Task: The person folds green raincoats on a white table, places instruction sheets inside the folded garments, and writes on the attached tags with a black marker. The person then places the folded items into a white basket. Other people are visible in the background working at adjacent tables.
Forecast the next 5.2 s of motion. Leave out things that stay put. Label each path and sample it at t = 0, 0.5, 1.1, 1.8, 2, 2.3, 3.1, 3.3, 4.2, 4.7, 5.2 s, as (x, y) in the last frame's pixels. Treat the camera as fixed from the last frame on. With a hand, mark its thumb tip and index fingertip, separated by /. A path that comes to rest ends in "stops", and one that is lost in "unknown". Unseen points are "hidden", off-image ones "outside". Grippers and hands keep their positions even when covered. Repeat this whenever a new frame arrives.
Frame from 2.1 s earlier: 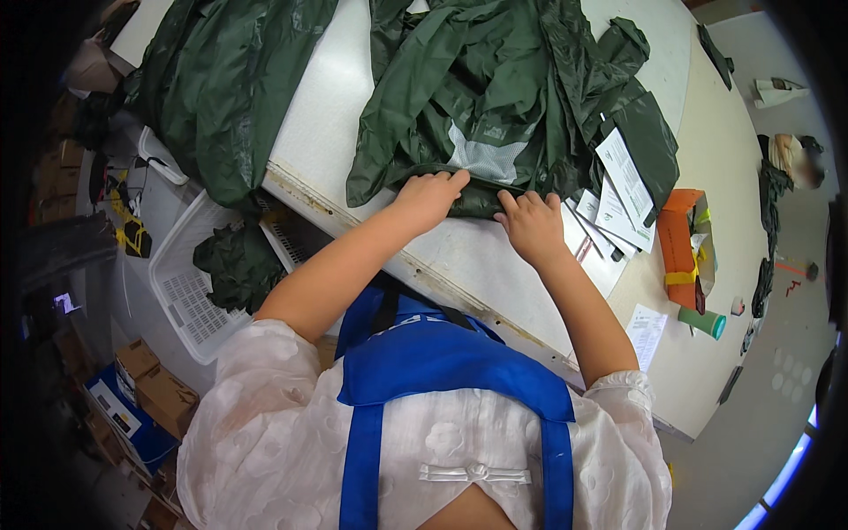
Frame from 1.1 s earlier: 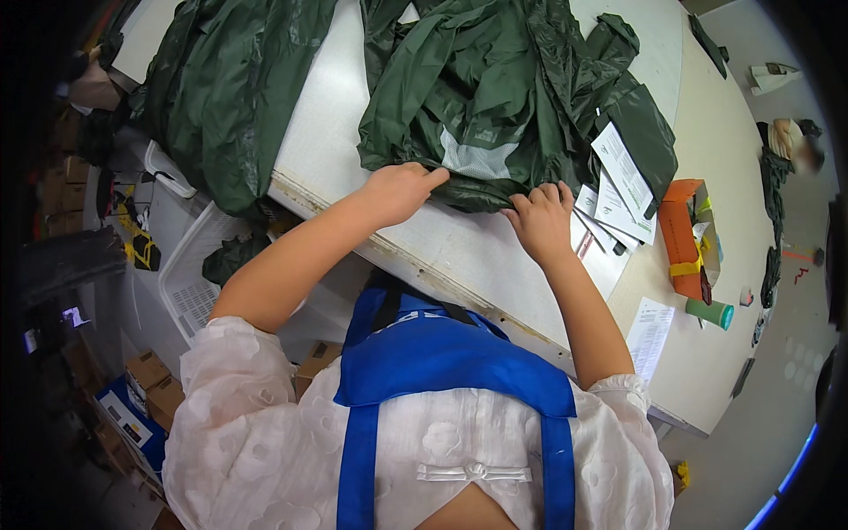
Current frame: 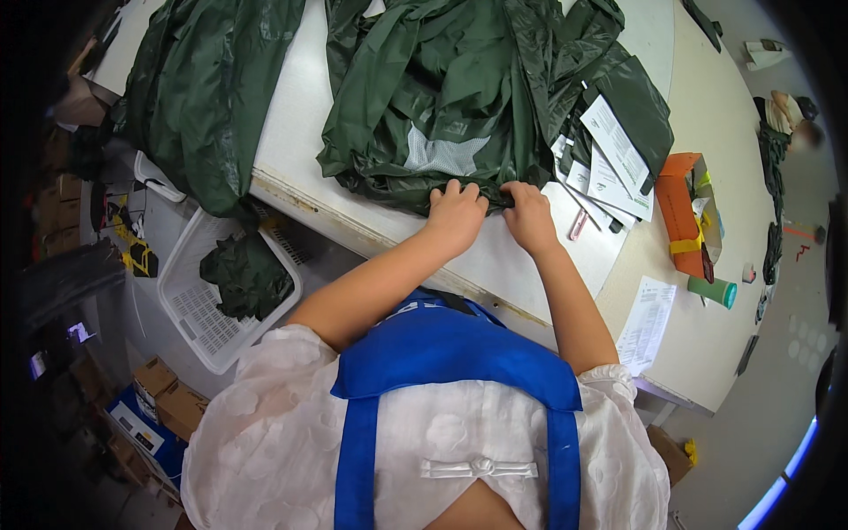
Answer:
green raincoat: (444, 95) (442, 95) (442, 94) (445, 83) (440, 85) (440, 84) (435, 68) (429, 64) (467, 98) (439, 89) (450, 79)
left hand: (478, 219)/(479, 205) (498, 217)/(482, 202) (477, 203)/(474, 201) (443, 195)/(446, 189) (432, 178)/(430, 173) (393, 155)/(389, 155) (430, 173)/(428, 167) (416, 161)/(416, 153) (385, 84)/(363, 69) (395, 216)/(410, 169) (379, 124)/(376, 79)
right hand: (512, 212)/(509, 190) (511, 210)/(509, 190) (510, 214)/(515, 208) (469, 202)/(472, 193) (474, 199)/(478, 195) (484, 205)/(491, 201) (449, 186)/(455, 163) (448, 185)/(451, 162) (585, 333)/(588, 334) (429, 135)/(437, 90) (467, 172)/(478, 137)

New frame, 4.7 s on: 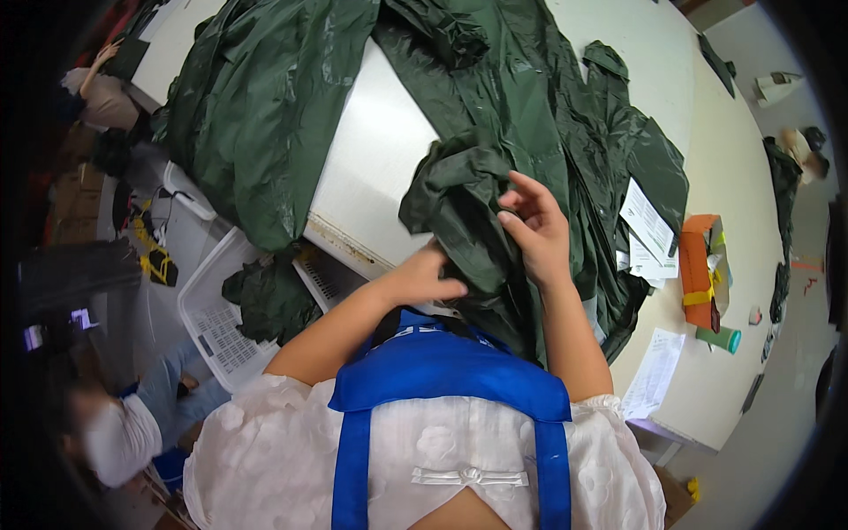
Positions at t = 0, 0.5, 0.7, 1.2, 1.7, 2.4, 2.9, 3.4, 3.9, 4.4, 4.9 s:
green raincoat: (510, 172) (515, 166) (518, 160) (522, 162) (517, 158) (533, 186) (534, 189) (528, 161) (528, 163) (529, 163) (520, 177)
pink thread snips: (607, 285) (607, 285) (607, 285) (607, 285) (607, 285) (607, 285) (658, 309) (555, 256) (537, 245) (537, 252) hidden
left hand: (463, 284)/(475, 239) (469, 210)/(469, 167) (465, 222)/(467, 213) (465, 225)/(466, 201) (463, 183)/(484, 198) (478, 190)/(478, 178) (509, 168)/(517, 175) (503, 195)/(504, 200) (482, 188)/(488, 195) (487, 206)/(490, 214) (474, 340)/(479, 330)
right hand: (501, 217)/(510, 174) (533, 255)/(550, 231) (547, 261)/(559, 243) (559, 250)/(559, 223) (573, 234)/(547, 211) (566, 293)/(562, 290) (658, 314)/(657, 308) (519, 237)/(525, 220) (523, 254)/(554, 233) (515, 257)/(540, 238) (586, 178)/(574, 168)

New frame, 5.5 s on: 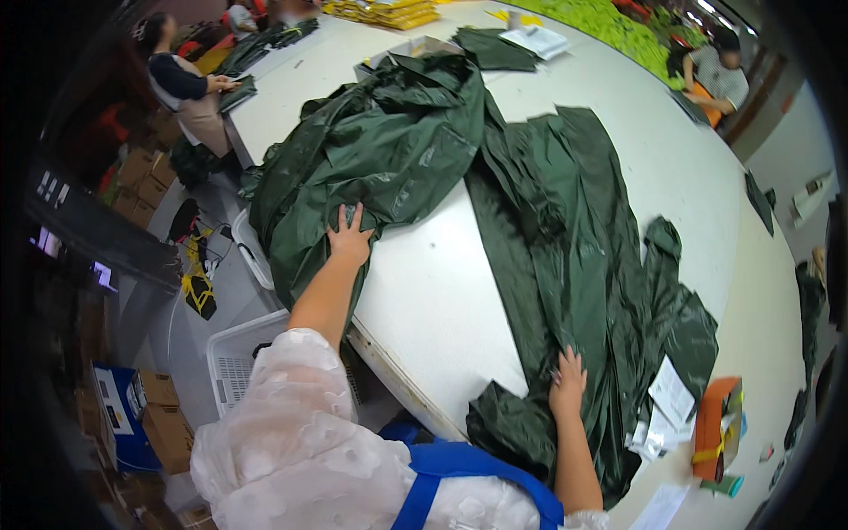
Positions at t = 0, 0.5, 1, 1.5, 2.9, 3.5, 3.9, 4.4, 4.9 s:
green raincoat: (572, 285) (576, 295) (515, 327) (541, 342) (528, 380) (543, 347) (522, 349) (506, 348) (509, 352)
pink thread snips: hidden hidden (609, 474) (603, 429) (557, 487) hidden hidden hidden (527, 441)
left hand: (361, 244)/(369, 230) (540, 218)/(538, 219) (327, 207)/(330, 169) (498, 384)/(508, 352) (436, 431)/(444, 431) (546, 355)/(559, 368) (462, 334)/(480, 323) (428, 343)/(457, 337) (433, 370)/(452, 353)
right hand: (559, 373)/(563, 353) (570, 460)/(552, 443) (584, 480)/(571, 463) (588, 429)/(589, 414) (550, 480)/(548, 474) (598, 433)/(594, 417) (584, 399)/(572, 383) (576, 357)/(569, 346) (535, 431)/(533, 420)

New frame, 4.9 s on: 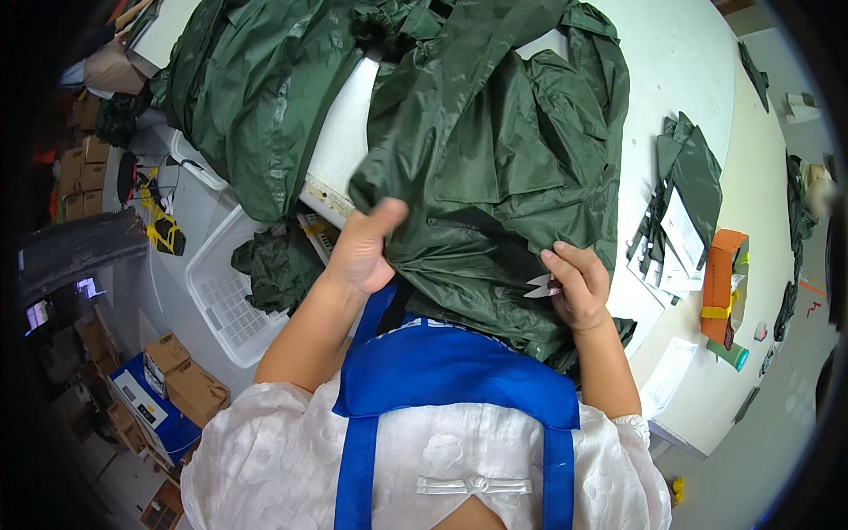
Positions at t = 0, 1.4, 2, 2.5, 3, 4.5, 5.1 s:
green raincoat: (497, 172) (482, 176) (482, 179) (484, 181) (485, 180) (498, 184) (490, 136)
pink thread snips: (546, 286) (505, 229) (573, 190) (581, 211) (569, 254) (645, 130) hidden
left hand: (401, 203)/(424, 178) (449, 258)/(444, 190) (439, 254)/(428, 185) (375, 243)/(382, 184) (367, 212)/(332, 168) (470, 262)/(485, 258) (488, 262)/(495, 228)
right hand: (550, 271)/(547, 255) (507, 248)/(508, 212) (545, 211)/(556, 181) (549, 231)/(562, 215) (522, 254)/(557, 245) (624, 130)/(614, 127) (583, 94)/(585, 91)

